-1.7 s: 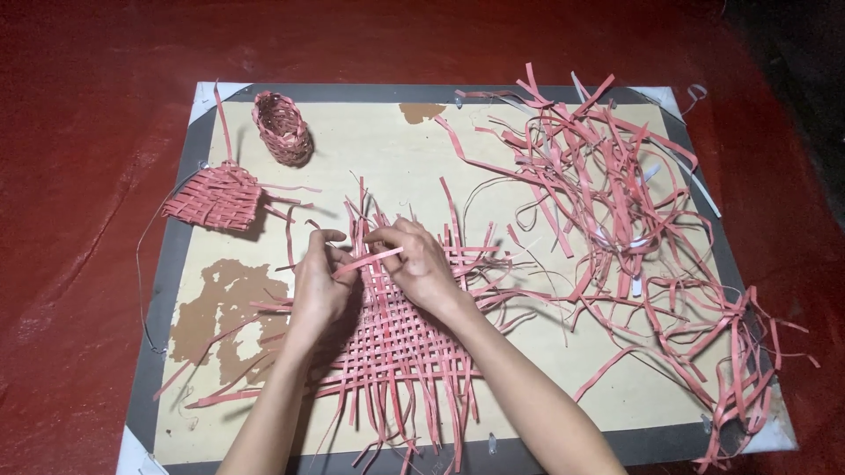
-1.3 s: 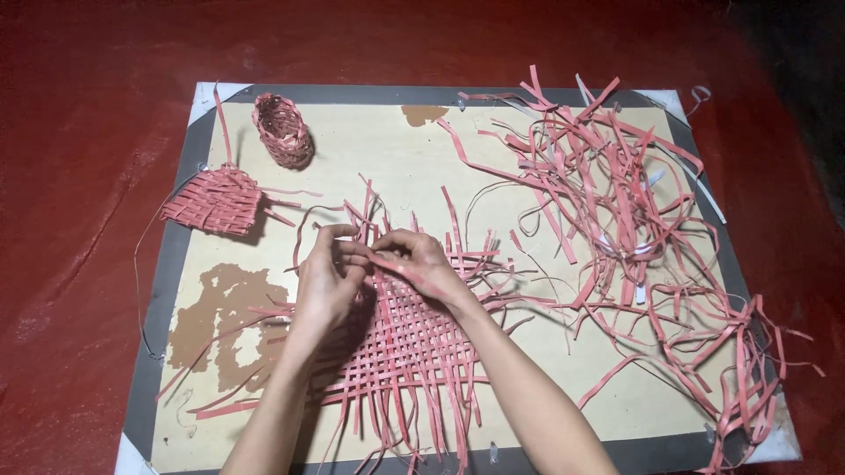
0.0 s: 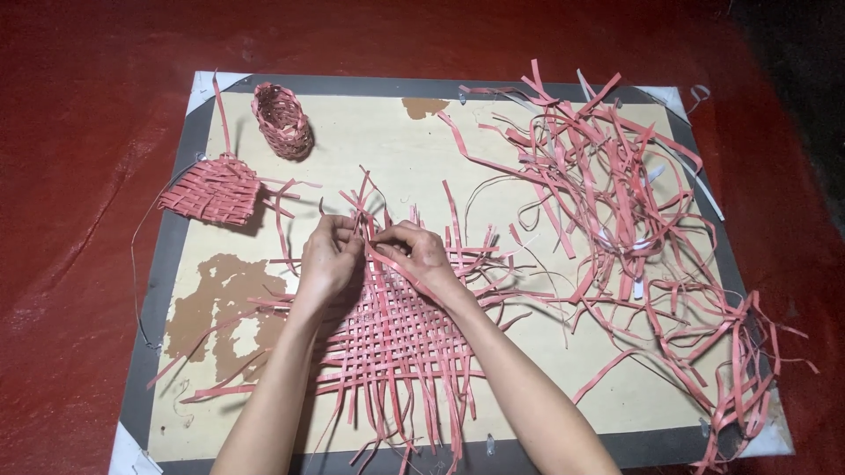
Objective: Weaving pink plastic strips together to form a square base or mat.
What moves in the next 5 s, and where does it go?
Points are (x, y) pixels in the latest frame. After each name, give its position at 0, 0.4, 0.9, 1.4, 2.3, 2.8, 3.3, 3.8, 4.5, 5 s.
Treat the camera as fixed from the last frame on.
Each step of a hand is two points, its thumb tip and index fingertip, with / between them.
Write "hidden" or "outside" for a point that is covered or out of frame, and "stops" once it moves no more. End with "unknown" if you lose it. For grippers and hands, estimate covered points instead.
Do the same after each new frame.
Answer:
pink plastic weaving strip: (385, 261) (368, 258) (352, 226) (334, 225) (367, 251) (331, 289) (346, 260) (349, 273) (342, 277) (330, 237)
left hand: (359, 244)/(354, 231) (361, 242)/(368, 234) (381, 251)/(373, 246) (351, 237)/(348, 229) (356, 255)/(353, 254) (345, 257)/(353, 240) (318, 258)/(324, 256) (343, 257)/(341, 251) (363, 255)/(360, 244) (364, 279)/(360, 267)
right hand: (375, 249)/(373, 240) (374, 249)/(372, 241) (372, 249)/(369, 240) (374, 248)/(373, 258) (372, 259)/(365, 245) (362, 258)/(360, 245) (364, 252)/(362, 242) (363, 252)/(363, 243) (365, 250)/(363, 241) (358, 248)/(359, 244)

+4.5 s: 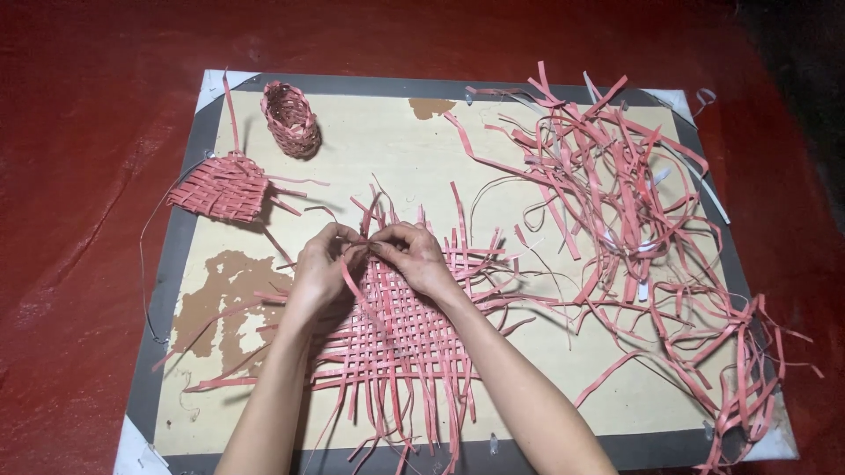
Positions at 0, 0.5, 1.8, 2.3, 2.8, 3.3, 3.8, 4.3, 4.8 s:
pink plastic weaving strip: (349, 274) (337, 235) (316, 270) (330, 265) (340, 244) hidden hidden hidden hidden
left hand: (370, 254)/(367, 243) (371, 277)/(366, 265) (333, 239)/(332, 232) (344, 235)/(344, 223) (330, 261)/(326, 239) (364, 369)/(352, 308) (380, 282)/(383, 243) (387, 278)/(385, 251) (387, 280)/(383, 258)
right hand: (372, 248)/(370, 239) (364, 246)/(366, 243) (370, 260)/(358, 241) (372, 258)/(363, 246) (373, 261)/(366, 253) (389, 236)/(383, 220) (416, 276)/(421, 245) (417, 273)/(416, 249) (417, 274)/(416, 253)

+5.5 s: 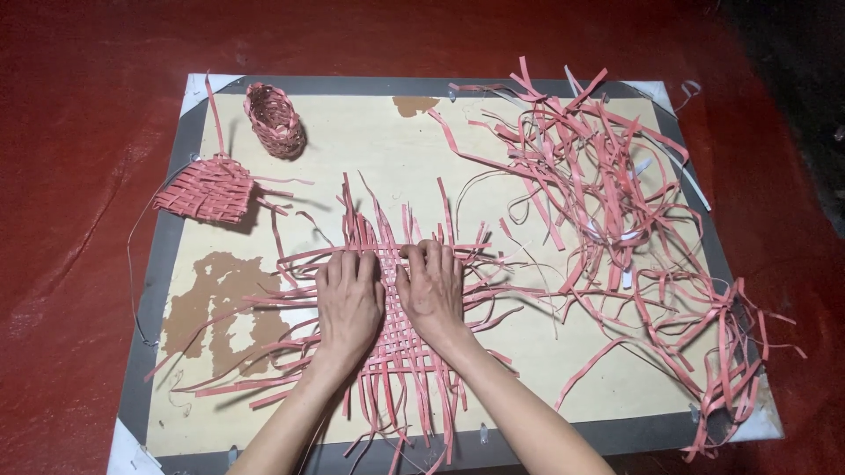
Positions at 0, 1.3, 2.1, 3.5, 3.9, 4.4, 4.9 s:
left hand: (375, 284)/(372, 262) (372, 282)/(371, 244) (373, 283)/(371, 249) (319, 297)/(349, 236) (381, 309)/(387, 262) (392, 292)/(374, 255) (391, 291)/(372, 251)
right hand: (402, 270)/(404, 257) (405, 269)/(404, 243) (406, 268)/(404, 248) (479, 238)/(449, 215) (422, 296)/(404, 270) (393, 302)/(410, 259) (398, 297)/(395, 244)

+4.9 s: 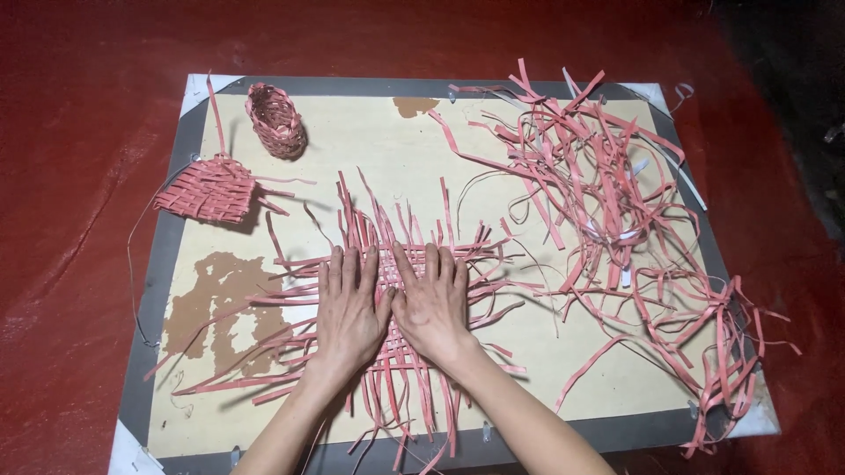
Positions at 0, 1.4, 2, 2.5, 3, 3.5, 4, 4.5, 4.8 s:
left hand: (394, 290)/(374, 250) (393, 290)/(372, 255) (397, 290)/(380, 253) (399, 289)/(386, 255) (377, 291)/(381, 261) (395, 309)/(397, 288) (396, 308)/(395, 285) (393, 304)/(392, 277) (391, 306)/(391, 277)
right hand: (400, 296)/(397, 243) (405, 289)/(400, 249) (410, 286)/(406, 252) (448, 286)/(432, 256) (453, 286)/(428, 262) (441, 302)/(429, 282) (437, 301)/(425, 277) (437, 298)/(428, 272) (453, 307)/(447, 277)

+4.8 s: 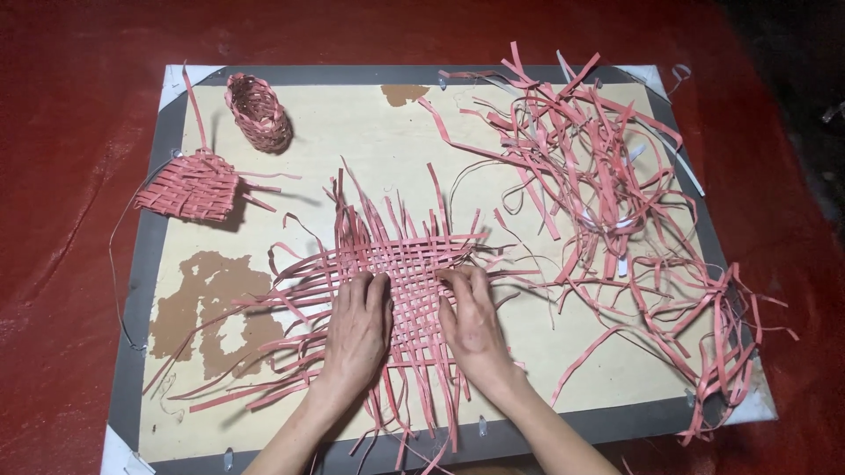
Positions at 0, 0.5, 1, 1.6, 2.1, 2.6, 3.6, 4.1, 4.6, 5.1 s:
left hand: (383, 303)/(382, 274) (386, 302)/(382, 277) (368, 314)/(389, 281) (372, 309)/(388, 280) (370, 309)/(378, 278) (386, 305)/(382, 276) (387, 305)/(379, 269) (388, 307)/(385, 278) (420, 320)/(412, 275) (420, 321)/(411, 274)
right hand: (446, 303)/(439, 272) (441, 292)/(437, 270) (444, 288)/(441, 270) (443, 294)/(441, 277) (431, 305)/(423, 278) (425, 300)/(420, 269) (466, 290)/(452, 267) (463, 297)/(450, 267) (457, 300)/(448, 269) (457, 301)/(444, 272)

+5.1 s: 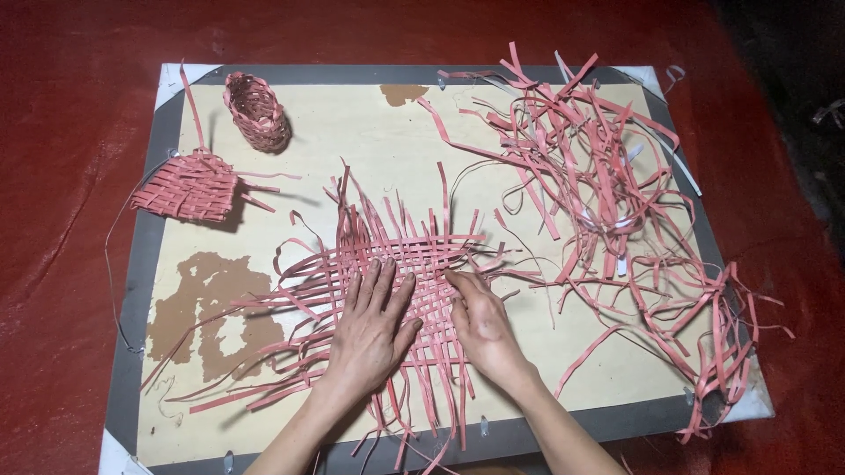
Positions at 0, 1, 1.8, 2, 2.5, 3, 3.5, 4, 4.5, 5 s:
left hand: (421, 321)/(412, 274) (420, 320)/(411, 276) (412, 260)/(442, 225) (414, 256)/(444, 228) (415, 258)/(442, 226) (393, 284)/(430, 229) (403, 362)/(397, 336) (399, 362)/(397, 337) (299, 418)/(315, 389) (355, 410)/(364, 371)
right hand: (458, 301)/(445, 271) (426, 291)/(416, 260) (462, 340)/(467, 304) (455, 342)/(461, 303) (456, 342)/(456, 303) (471, 352)/(461, 317) (480, 351)/(460, 327) (471, 345)/(461, 326) (480, 355)/(462, 332) (474, 351)/(461, 330)

